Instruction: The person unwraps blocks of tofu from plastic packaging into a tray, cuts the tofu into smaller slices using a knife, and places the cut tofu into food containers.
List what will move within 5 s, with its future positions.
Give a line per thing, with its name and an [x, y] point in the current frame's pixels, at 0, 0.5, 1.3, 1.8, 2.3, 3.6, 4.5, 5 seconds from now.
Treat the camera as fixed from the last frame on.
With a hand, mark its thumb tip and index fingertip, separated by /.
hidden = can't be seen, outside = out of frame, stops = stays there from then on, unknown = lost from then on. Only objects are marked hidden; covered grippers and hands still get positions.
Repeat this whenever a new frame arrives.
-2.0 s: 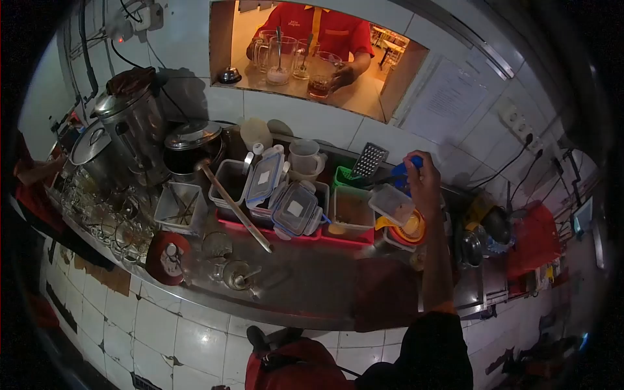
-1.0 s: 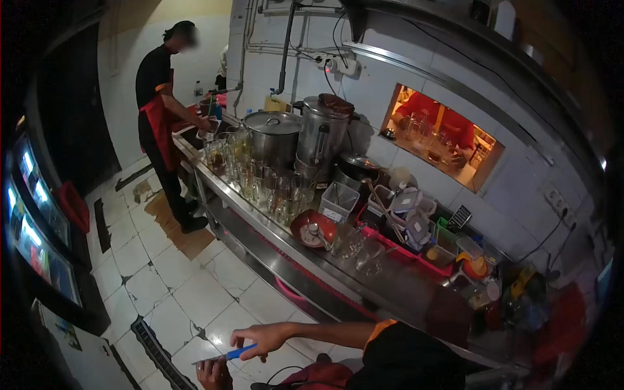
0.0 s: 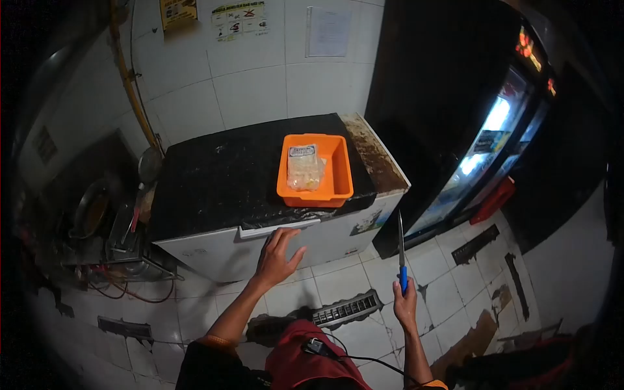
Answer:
blue-handled knife: [402, 258] [370, 154] [366, 124] stops
white tofu block: [303, 166] [302, 159] [320, 115] [307, 148] [311, 143] [312, 149] [275, 161] [279, 149]
clear plastic tofu wrapper: [303, 166] [302, 157] [319, 111] [307, 145] [311, 138] [336, 90] [321, 137] [314, 185]
left hand: [304, 250]/[299, 235] [322, 178]/[312, 176] [306, 98]/[304, 102] [292, 150]/[285, 149] [297, 136]/[294, 139] [314, 153]/[302, 139] [268, 159]/[264, 160] [267, 156]/[264, 156]
right hand: [396, 282]/[400, 279] [378, 183]/[382, 175] [333, 143]/[328, 130] [318, 144]/[315, 138] [317, 125]/[315, 125] [337, 76]/[340, 81] [323, 136]/[316, 132] [323, 190]/[310, 189]

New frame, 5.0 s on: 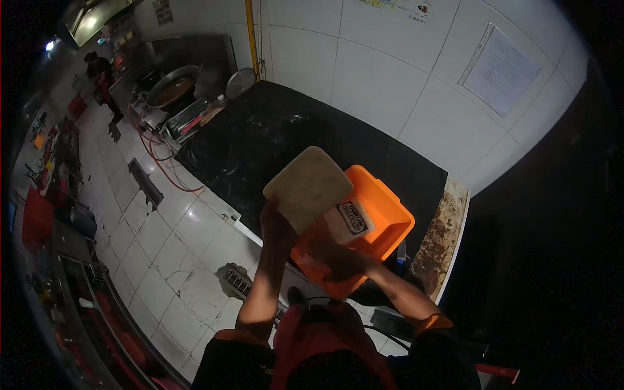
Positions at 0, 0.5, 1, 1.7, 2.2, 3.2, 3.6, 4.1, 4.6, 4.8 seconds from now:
blue-handled knife: [402, 253] [398, 275] [393, 230] [362, 220] [365, 240] [352, 222] [352, 222] [361, 242] [357, 233] [353, 206]
white tofu block: [308, 188] [354, 194] [357, 197] [351, 203] [350, 214] [339, 201] [341, 200] [347, 203] [343, 193] [340, 172]
clear plastic tofu wrapper: [314, 257] [328, 262] stops
left hand: [274, 194]/[286, 183] [335, 196]/[340, 189] [346, 196]/[353, 187] [338, 201]/[346, 195] [341, 207]/[349, 203] [306, 175]/[348, 184] [309, 174]/[349, 182] [307, 174]/[355, 192] [306, 163]/[349, 169] [308, 149]/[346, 157]
right hand: [323, 267]/[309, 254] [396, 267]/[408, 254] [393, 253]/[402, 238] [365, 252]/[377, 253] [362, 251]/[372, 253] [358, 260]/[364, 254] [358, 258]/[365, 251] [356, 263]/[366, 257] [357, 247]/[363, 241] [353, 224]/[363, 225]

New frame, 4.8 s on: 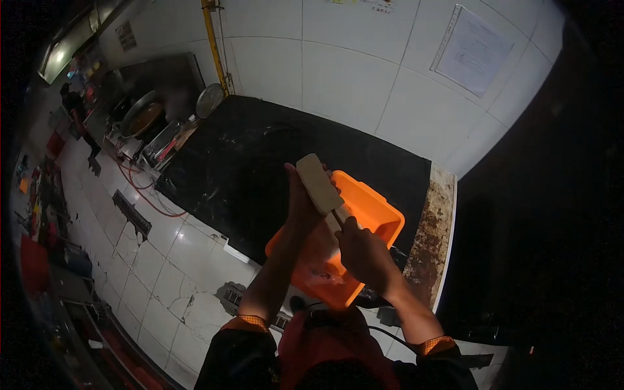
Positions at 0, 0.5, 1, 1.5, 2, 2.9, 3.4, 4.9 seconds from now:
blue-handled knife: [337, 218] [338, 223] [391, 164] [354, 215] [345, 228] [346, 235] [412, 227] [393, 270]
white tofu block: [319, 183] [323, 185] [338, 178] [330, 200] [331, 200] [330, 198] [316, 188] [398, 225]
left hand: [283, 165]/[323, 166] [291, 166]/[325, 171] [329, 180]/[329, 168] [326, 210]/[337, 205] [329, 211]/[337, 205] [324, 205]/[335, 202] [309, 197]/[318, 192] [345, 248]/[323, 202]
right hand: [340, 236]/[351, 234] [340, 248]/[346, 244] [347, 203]/[369, 193] [364, 256]/[372, 249] [353, 263]/[360, 255] [350, 256]/[356, 250] [408, 251]/[420, 240] [418, 212]/[398, 207]

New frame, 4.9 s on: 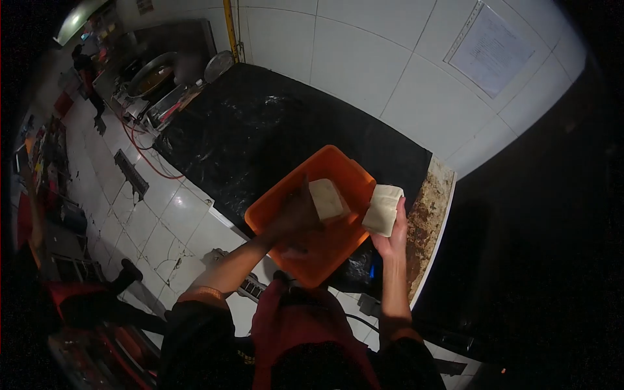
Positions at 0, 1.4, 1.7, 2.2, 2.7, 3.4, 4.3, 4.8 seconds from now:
blue-handled knife: [372, 270] [372, 270] [372, 270] [382, 241] [373, 194] [317, 205] [326, 227] [331, 250]
white tofu block: [383, 210] [328, 184] [332, 189] stops
white tofu half block: [328, 199] [305, 215] [306, 215] [312, 213] [308, 170] [318, 174] [319, 181] [325, 192]
left hand: [327, 225]/[310, 175] [301, 248]/[291, 191] [301, 231]/[296, 183] [293, 236]/[307, 222] [283, 147]/[319, 156] [289, 140]/[326, 156] [287, 143]/[330, 158] [285, 156]/[335, 176]
right hand: [406, 199]/[386, 190] [339, 188]/[318, 177] [379, 201]/[386, 189] [378, 256]/[390, 245] [362, 246]/[378, 227] [328, 254]/[341, 235] [328, 260]/[339, 246] [328, 262]/[341, 251]

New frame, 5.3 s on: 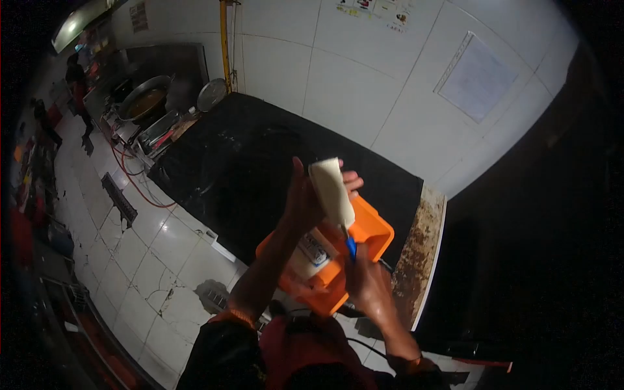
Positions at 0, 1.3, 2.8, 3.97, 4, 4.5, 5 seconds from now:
blue-handled knife: [348, 239] [392, 172] [355, 224] [317, 233] [316, 234] [310, 242] [324, 252]
white tofu half block: [331, 192] [352, 196] [329, 184] [310, 205] [309, 205] [303, 211] [308, 212]
left hand: [290, 159]/[341, 166] [312, 179]/[345, 171] [329, 192]/[330, 183] [300, 213]/[307, 207] [298, 213]/[306, 206] [292, 219]/[300, 211] [300, 215]/[306, 210]
right hand: [349, 261]/[358, 254] [353, 219]/[381, 208] [357, 262]/[376, 229] [334, 286]/[335, 251] [333, 286]/[335, 251] [323, 282]/[322, 248] [335, 299]/[338, 268]

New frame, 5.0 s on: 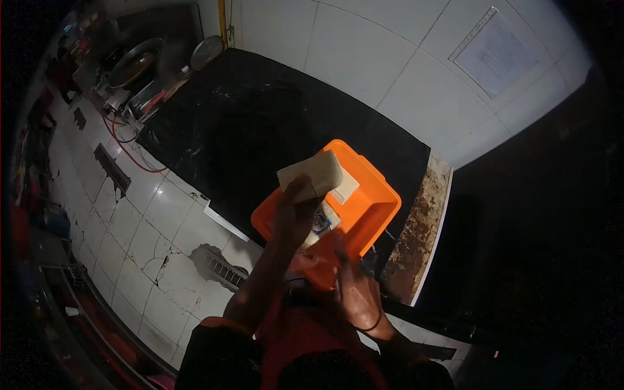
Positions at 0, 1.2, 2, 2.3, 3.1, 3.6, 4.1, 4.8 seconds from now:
blue-handled knife: [329, 222] hidden hidden hidden [373, 253] hidden hidden hidden
white tofu block: [346, 186] [346, 186] [346, 186] [346, 186] [340, 179] [331, 173] stops
white tofu half block: [311, 175] [344, 219] [363, 201] [363, 200] [358, 203] stops
left hand: [302, 179]/[308, 172] [335, 243]/[339, 223] [357, 208]/[364, 192] [362, 207]/[371, 187] [337, 202]/[356, 179] [343, 216]/[362, 194] [348, 209]/[364, 190] [349, 205]/[365, 187]
right hand: [338, 274]/[343, 240] [358, 230]/[351, 202] [379, 215]/[379, 196] [380, 207]/[379, 191] [367, 218]/[374, 194] [368, 209]/[372, 199] [362, 222]/[370, 196] [369, 220]/[371, 193]

